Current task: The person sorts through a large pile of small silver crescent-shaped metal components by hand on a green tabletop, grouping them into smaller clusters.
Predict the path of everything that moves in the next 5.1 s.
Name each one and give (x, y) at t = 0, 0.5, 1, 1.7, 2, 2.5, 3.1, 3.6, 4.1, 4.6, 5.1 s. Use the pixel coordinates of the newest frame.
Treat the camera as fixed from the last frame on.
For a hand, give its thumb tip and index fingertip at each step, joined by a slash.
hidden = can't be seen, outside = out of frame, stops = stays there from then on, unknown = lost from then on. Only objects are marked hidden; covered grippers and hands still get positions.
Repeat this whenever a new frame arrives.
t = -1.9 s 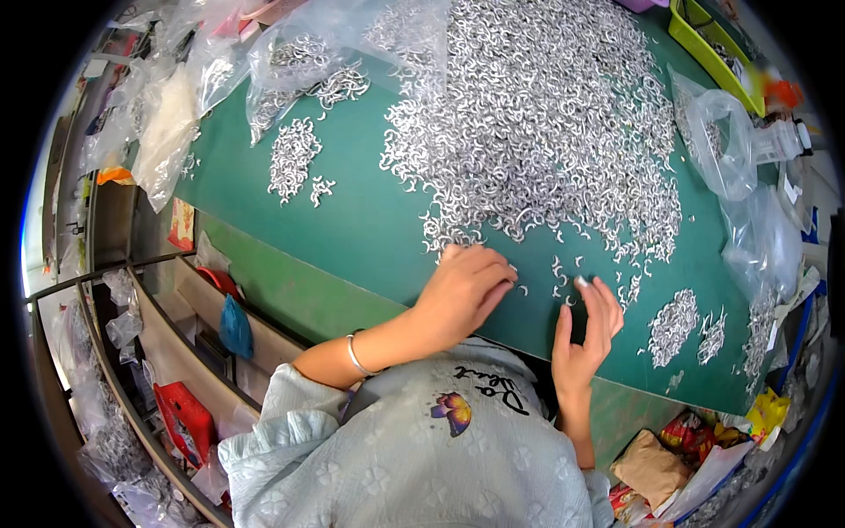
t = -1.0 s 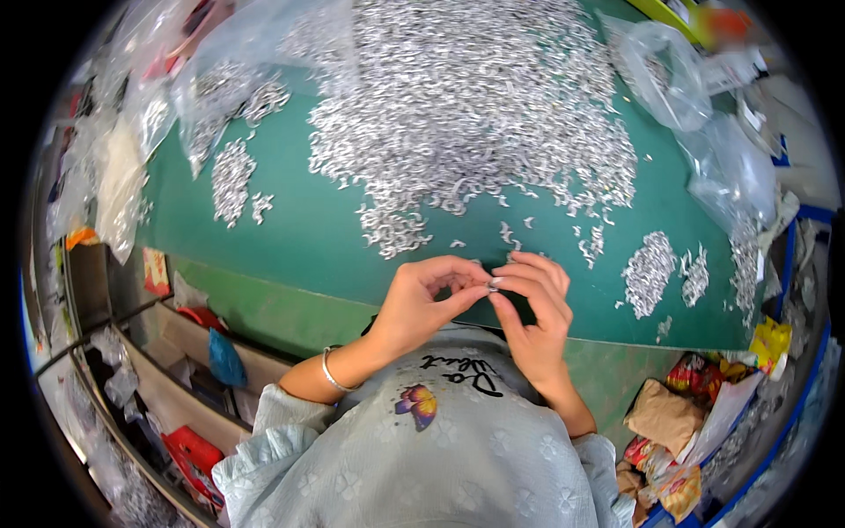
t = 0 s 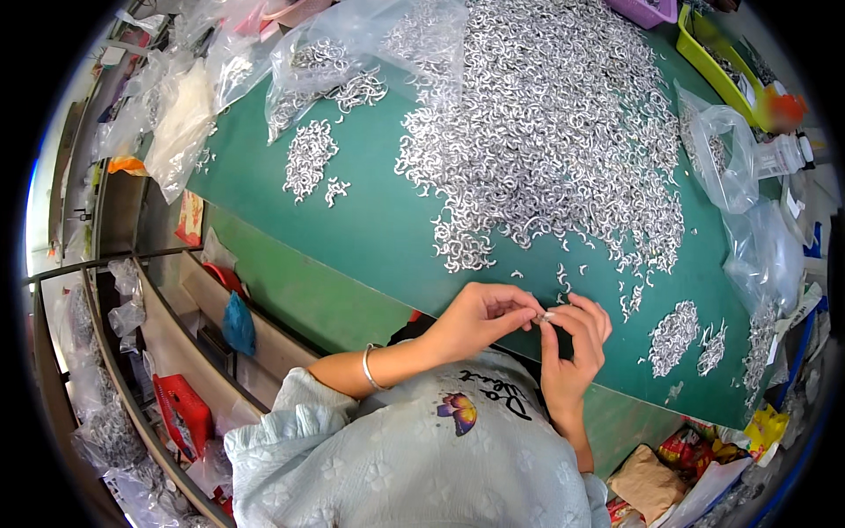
small silver crescent piece: (543, 317) (544, 300) (683, 167) hidden hidden hidden hidden hidden hidden hidden hidden
left hand: (529, 318)/(539, 312) (543, 289)/(548, 289) (679, 155)/(683, 150) (521, 308)/(545, 289) (515, 325)/(534, 308) (536, 324)/(547, 313) (508, 347)/(523, 340) (497, 335)/(510, 328) (484, 316)/(497, 305) (501, 313)/(518, 296) (518, 313)/(537, 293)
right hand: (540, 323)/(548, 317) (548, 314)/(556, 305) (577, 308)/(581, 299) (560, 322)/(574, 289) (571, 331)/(583, 303) (604, 317)/(629, 290) (589, 284)/(616, 250) (551, 337)/(571, 301) (520, 341)/(538, 303) (554, 334)/(581, 296) (551, 344)/(573, 309)

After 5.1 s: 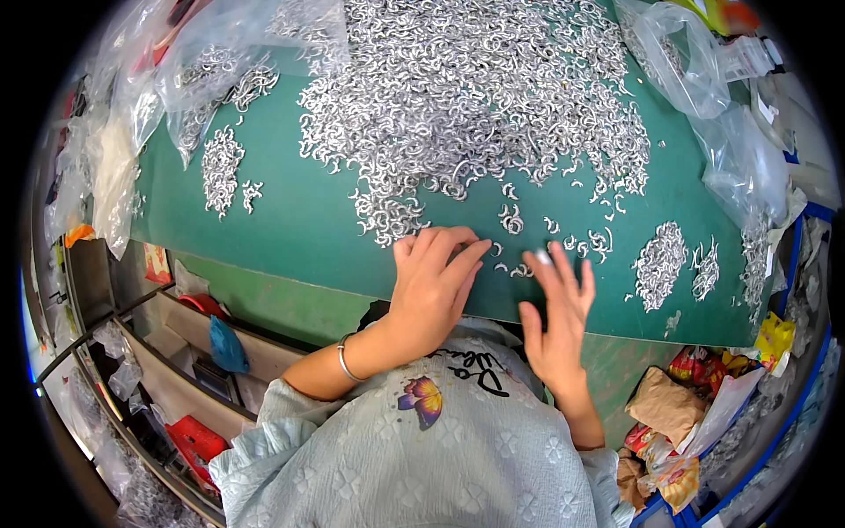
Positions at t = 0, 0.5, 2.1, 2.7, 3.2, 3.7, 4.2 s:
thin silver metal sliver: hidden hidden (615, 236) (615, 236) (611, 227) (715, 265) hidden
left hand: (476, 273)/(491, 247) (503, 305)/(528, 278) (518, 291)/(533, 274) (487, 268)/(528, 244) (505, 295)/(535, 278) (499, 286)/(522, 268) (496, 306)/(521, 287)
right hand: (522, 299)/(538, 257) (560, 293)/(575, 266) (582, 276)/(603, 248) (577, 277)/(596, 243) (594, 237)/(609, 216) (703, 266)/(720, 255) (564, 273)/(577, 248)

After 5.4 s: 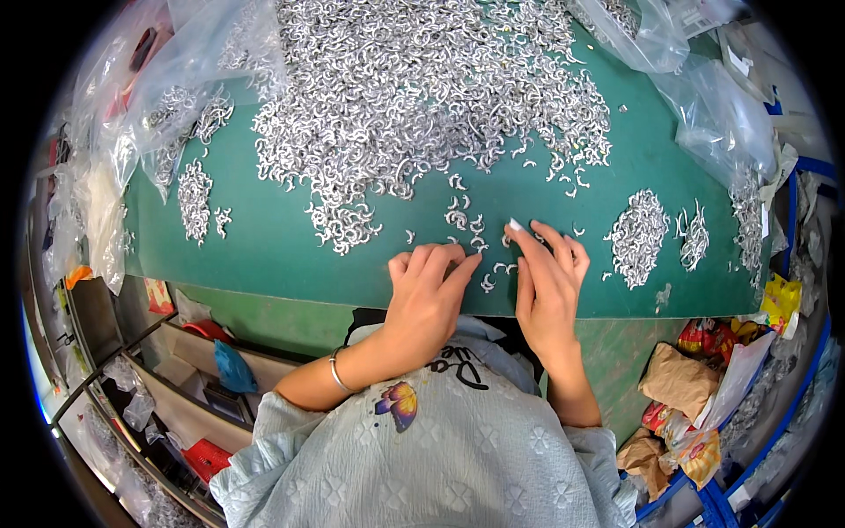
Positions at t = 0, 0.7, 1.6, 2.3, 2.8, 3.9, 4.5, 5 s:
left hand: (456, 281)/(477, 252) (464, 275)/(483, 252) (474, 342)/(488, 333) (476, 332)/(492, 320) (477, 332)/(496, 321) (470, 359)/(496, 337) (480, 342)/(502, 337) (478, 291)/(508, 313)
right hand: (520, 260)/(517, 227) (548, 272)/(560, 233) (519, 299)/(517, 257) (492, 306)/(494, 286) (496, 294)/(503, 272) (562, 254)/(580, 222) (536, 294)/(548, 270) (516, 296)/(514, 269)

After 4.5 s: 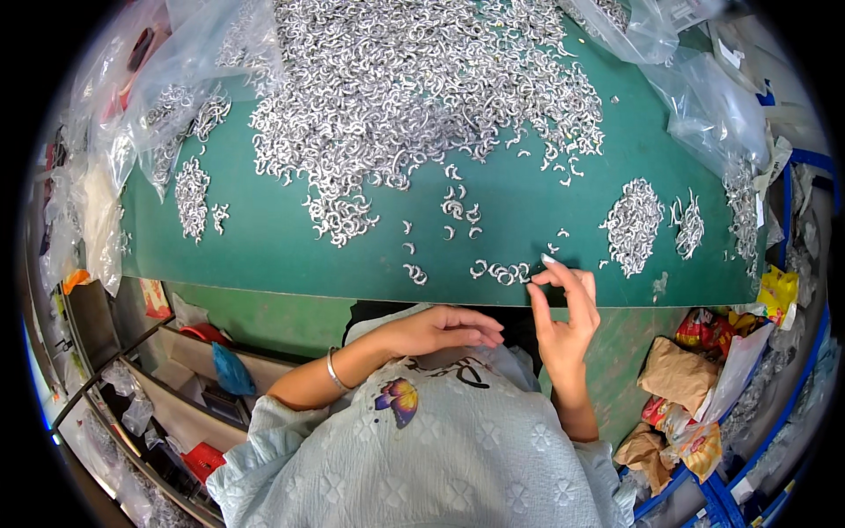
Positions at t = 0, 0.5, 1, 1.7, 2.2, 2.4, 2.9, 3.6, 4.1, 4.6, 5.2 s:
handful of silver crescent pieces: (500, 273) (494, 274) (495, 273) (495, 273) (487, 272) (499, 274) (466, 274) (449, 276) (435, 273) (418, 272) (407, 275)
left hand: (479, 335)/(500, 330) (475, 284)/(505, 306) (473, 273)/(509, 297) (474, 276)/(508, 306) (475, 282)/(506, 297) (455, 333)/(468, 329) (426, 300)/(416, 262) (423, 297)/(417, 256) (418, 295)/(418, 260) (412, 298)/(401, 256) (397, 295)/(389, 264)
right hand: (533, 284)/(544, 259) (513, 286)/(510, 259) (503, 274)/(508, 240) (548, 256)/(561, 227) (500, 287)/(491, 247) (503, 297)/(521, 245) (459, 290)/(463, 239) (454, 292)/(460, 247) (439, 291)/(433, 244) (430, 275)/(421, 241) (418, 290)/(399, 253)

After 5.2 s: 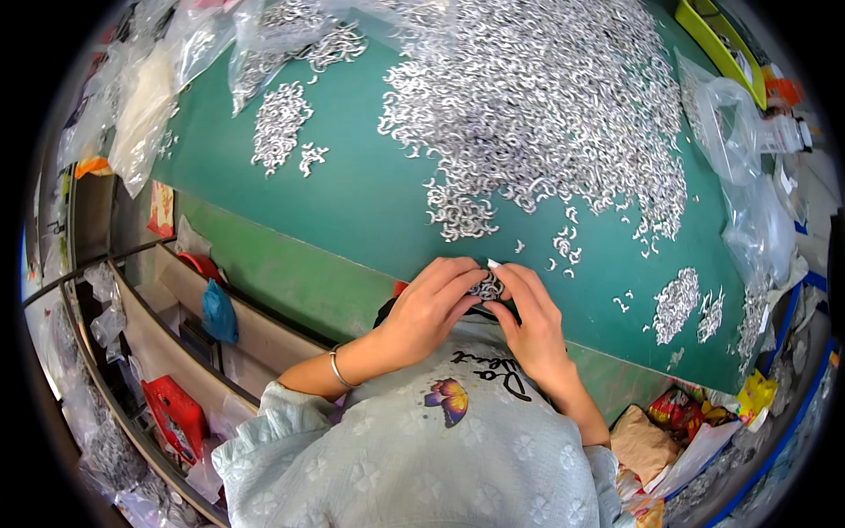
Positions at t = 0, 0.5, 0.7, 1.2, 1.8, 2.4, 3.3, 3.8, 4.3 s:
handful of silver crescent pieces: (486, 286) (391, 239) (360, 207) (355, 206) (355, 207) (293, 172) (275, 181) stops
small cluster of silver crescent pieces: (312, 158) (312, 158) (312, 158) (312, 158) (312, 158) (315, 171) hidden hidden (536, 309)
left hand: (474, 302)/(483, 273) (384, 251)/(379, 228) (354, 220)/(348, 201) (351, 221)/(343, 195) (369, 222)/(367, 204) (305, 188)/(304, 176) (344, 228)/(382, 241) (364, 251)/(374, 259) (548, 281)/(562, 297)
right hand: (491, 303)/(495, 265) (400, 253)/(387, 221) (371, 224)/(358, 194) (365, 221)/(348, 188) (382, 177)/(366, 139) (335, 182)/(319, 160) (340, 260)/(313, 231) (373, 327)/(352, 298) (558, 330)/(585, 300)

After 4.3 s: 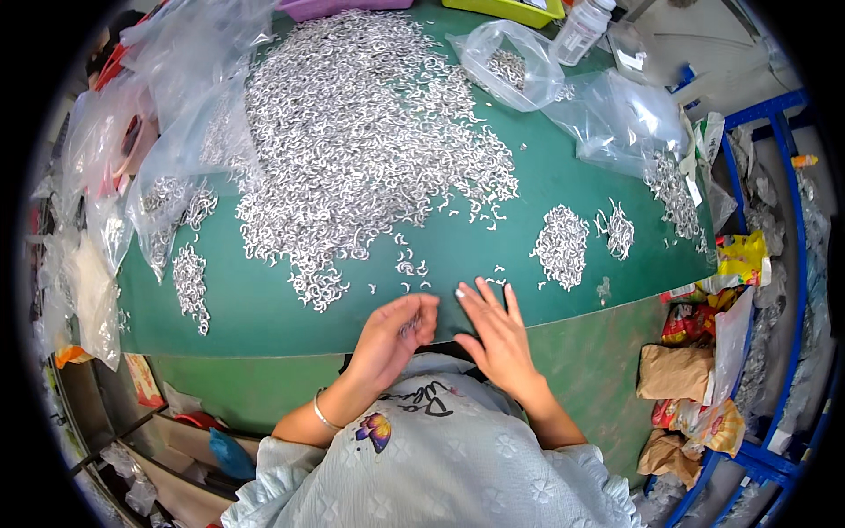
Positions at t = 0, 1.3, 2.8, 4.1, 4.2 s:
small cluster of silver crescent pieces: (412, 326) (534, 244) hidden hidden hidden
left hand: (415, 299)/(439, 305) (610, 486)/(625, 475) (388, 304)/(395, 276) (420, 331)/(429, 311) (422, 332)/(431, 312)
right hand: (463, 332)/(467, 295) (543, 251)/(565, 215) (463, 282)/(452, 242) (457, 287)/(450, 245) (455, 285)/(446, 244)

